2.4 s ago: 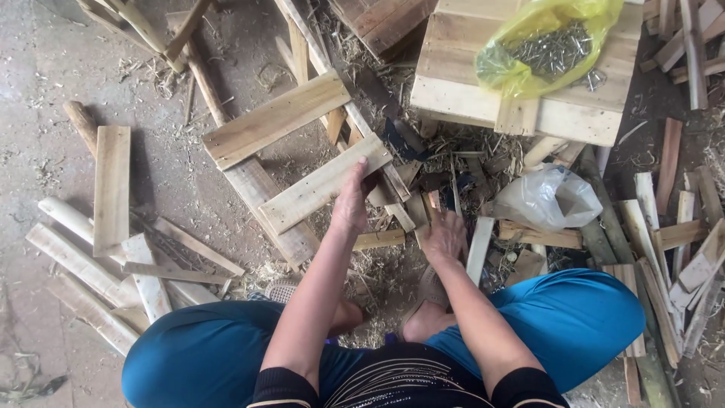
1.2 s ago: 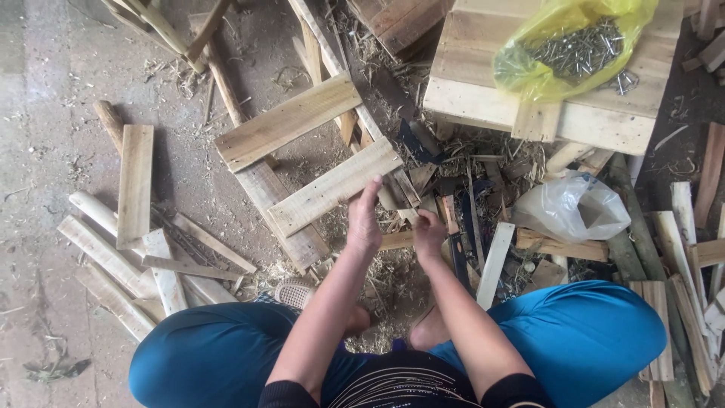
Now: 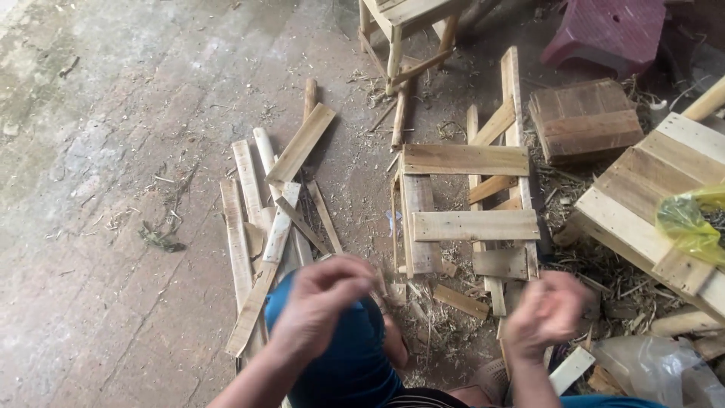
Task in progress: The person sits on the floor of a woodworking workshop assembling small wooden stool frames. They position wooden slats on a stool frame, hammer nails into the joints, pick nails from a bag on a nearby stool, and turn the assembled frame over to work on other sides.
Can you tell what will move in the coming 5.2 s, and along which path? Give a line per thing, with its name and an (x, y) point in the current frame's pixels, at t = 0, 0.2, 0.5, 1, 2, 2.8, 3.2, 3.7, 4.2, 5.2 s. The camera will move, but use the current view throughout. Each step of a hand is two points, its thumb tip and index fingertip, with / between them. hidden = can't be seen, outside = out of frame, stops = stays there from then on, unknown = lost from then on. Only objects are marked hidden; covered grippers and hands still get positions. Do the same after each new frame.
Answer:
claw hammer with orange and black handle: (535, 323) (532, 326) (529, 321) (557, 321) (384, 255) (381, 229) (379, 224) stops
small metal nail: hidden (293, 226) (310, 244) (341, 208) (355, 191) stops
left hand: (362, 284)/(365, 283) (284, 236)/(286, 233) (304, 238)/(304, 235) (341, 208)/(341, 210) (356, 192)/(356, 190) (352, 189)/(349, 187) stops
right hand: (537, 292)/(543, 283) (551, 317)/(584, 323) (518, 324)/(536, 336) (549, 314)/(541, 320) (382, 267)/(384, 264) (376, 234)/(381, 232) (374, 227)/(379, 225) stops

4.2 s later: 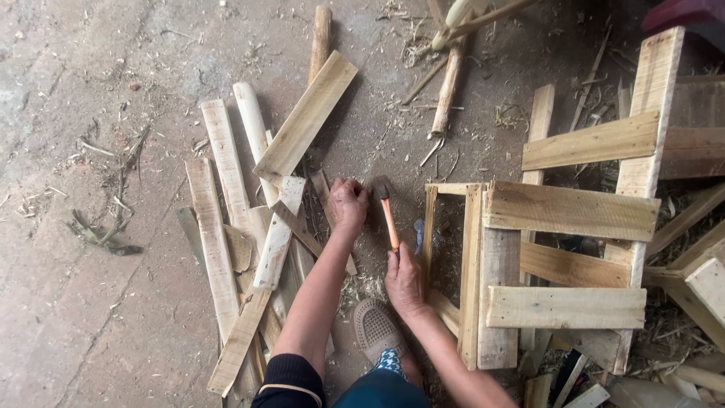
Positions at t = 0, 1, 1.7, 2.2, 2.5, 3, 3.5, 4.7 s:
claw hammer with orange and black handle: (394, 243) (393, 244) (396, 244) (394, 244) (401, 245) (406, 276) (398, 320) outside
small metal nail: (364, 187) (364, 190) (364, 191) (363, 190) (363, 188) (364, 191) hidden (472, 379)
left hand: (364, 196)/(361, 193) (364, 195)/(359, 194) (365, 196)/(361, 195) (364, 196)/(361, 195) (365, 196)/(360, 195) (366, 195)/(363, 192) (369, 193)/(366, 188) outside/(458, 355)
right hand: (392, 252)/(395, 245) (390, 252)/(394, 248) (392, 255)/(398, 245) (392, 255)/(396, 249) (396, 256)/(399, 249) (402, 289)/(402, 286) (402, 338)/(400, 335) outside

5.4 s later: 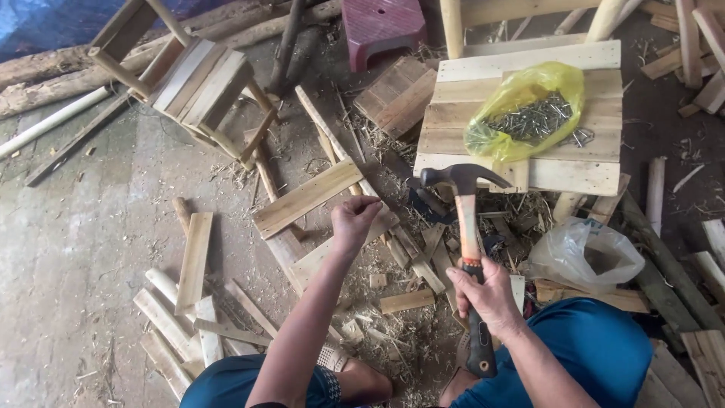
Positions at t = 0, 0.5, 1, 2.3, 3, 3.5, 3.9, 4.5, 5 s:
claw hammer with orange and black handle: (471, 258) (450, 269) (449, 268) (439, 259) (435, 250) (436, 250) (443, 250) (439, 253) (437, 253)
right hand: (451, 272)/(457, 273) (435, 286)/(438, 286) (434, 285)/(435, 283) (434, 270)/(436, 255) (431, 264)/(435, 235) (434, 265)/(438, 238) stops

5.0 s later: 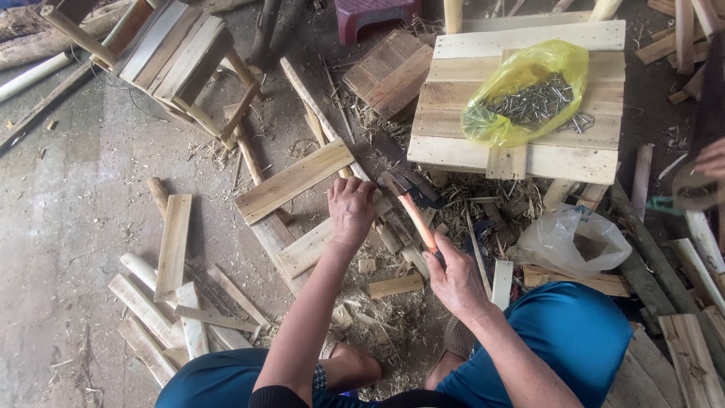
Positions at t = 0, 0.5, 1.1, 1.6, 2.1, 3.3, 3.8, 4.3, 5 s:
left hand: (376, 190)/(374, 185) (375, 192)/(372, 189) (378, 196)/(374, 194) (377, 197)/(373, 197) (375, 197)/(373, 198) (377, 212)/(368, 194) stops

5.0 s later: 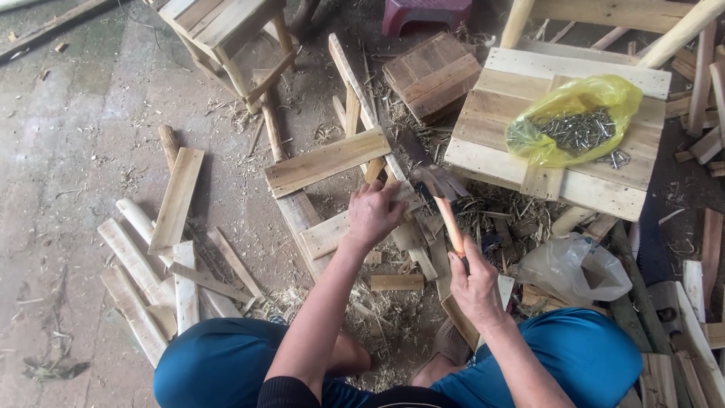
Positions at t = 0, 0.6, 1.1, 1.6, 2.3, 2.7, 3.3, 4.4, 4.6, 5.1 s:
claw hammer with orange and black handle: (459, 247) (452, 248) (453, 244) (460, 246) (464, 262) (463, 262) (475, 260) (437, 289) (425, 294) (425, 294)
left hand: (402, 204)/(398, 183) (401, 204)/(398, 183) (401, 205)/(398, 183) (402, 204)/(399, 182) (405, 210)/(399, 184) (405, 210)/(399, 183) (404, 211)/(399, 184) (303, 191)/(270, 178) (285, 198)/(266, 200) (280, 210)/(302, 206)
right hand: (451, 255)/(459, 232) (449, 257)/(452, 236) (448, 255)/(451, 238) (453, 254)/(458, 235) (458, 272)/(461, 251) (458, 272)/(463, 252) (464, 270)/(469, 252) (436, 279)/(440, 281) (459, 257)/(458, 253) (394, 182)/(418, 160)

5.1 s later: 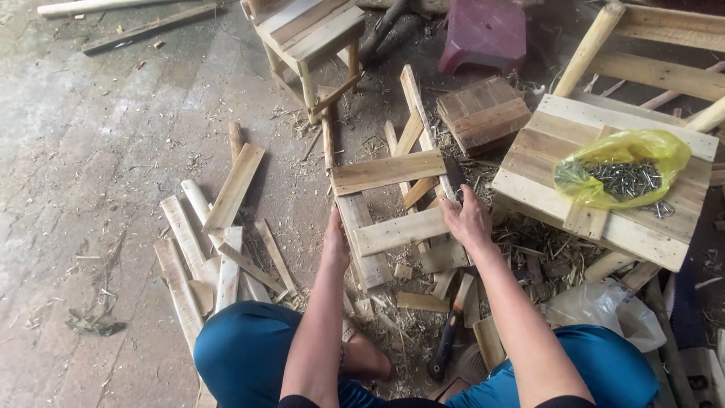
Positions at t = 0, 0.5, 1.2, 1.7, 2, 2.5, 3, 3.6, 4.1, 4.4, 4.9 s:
partly assembled wooden chair frame: (399, 202) (399, 204) (408, 210) (392, 213) (394, 219) (412, 238) (409, 219) (417, 217) (418, 220) (418, 222) (407, 228)
left hand: (333, 208)/(350, 210) (336, 205)/(352, 203) (334, 193)/(354, 204) (312, 202)/(326, 199) (319, 215)/(330, 217) (354, 243)/(355, 244) (354, 227)/(349, 220) (380, 253)/(373, 246) (342, 236)/(339, 238) (326, 207)/(302, 188) (338, 200)/(326, 190)
right hand: (443, 200)/(466, 184) (443, 199)/(453, 200) (456, 206)/(455, 197) (439, 211)/(445, 192) (443, 219)/(449, 202) (462, 239)/(461, 232) (447, 223)/(446, 220) (447, 231)/(454, 223) (457, 232)/(461, 222) (475, 243)/(477, 232) (469, 217)/(486, 199)

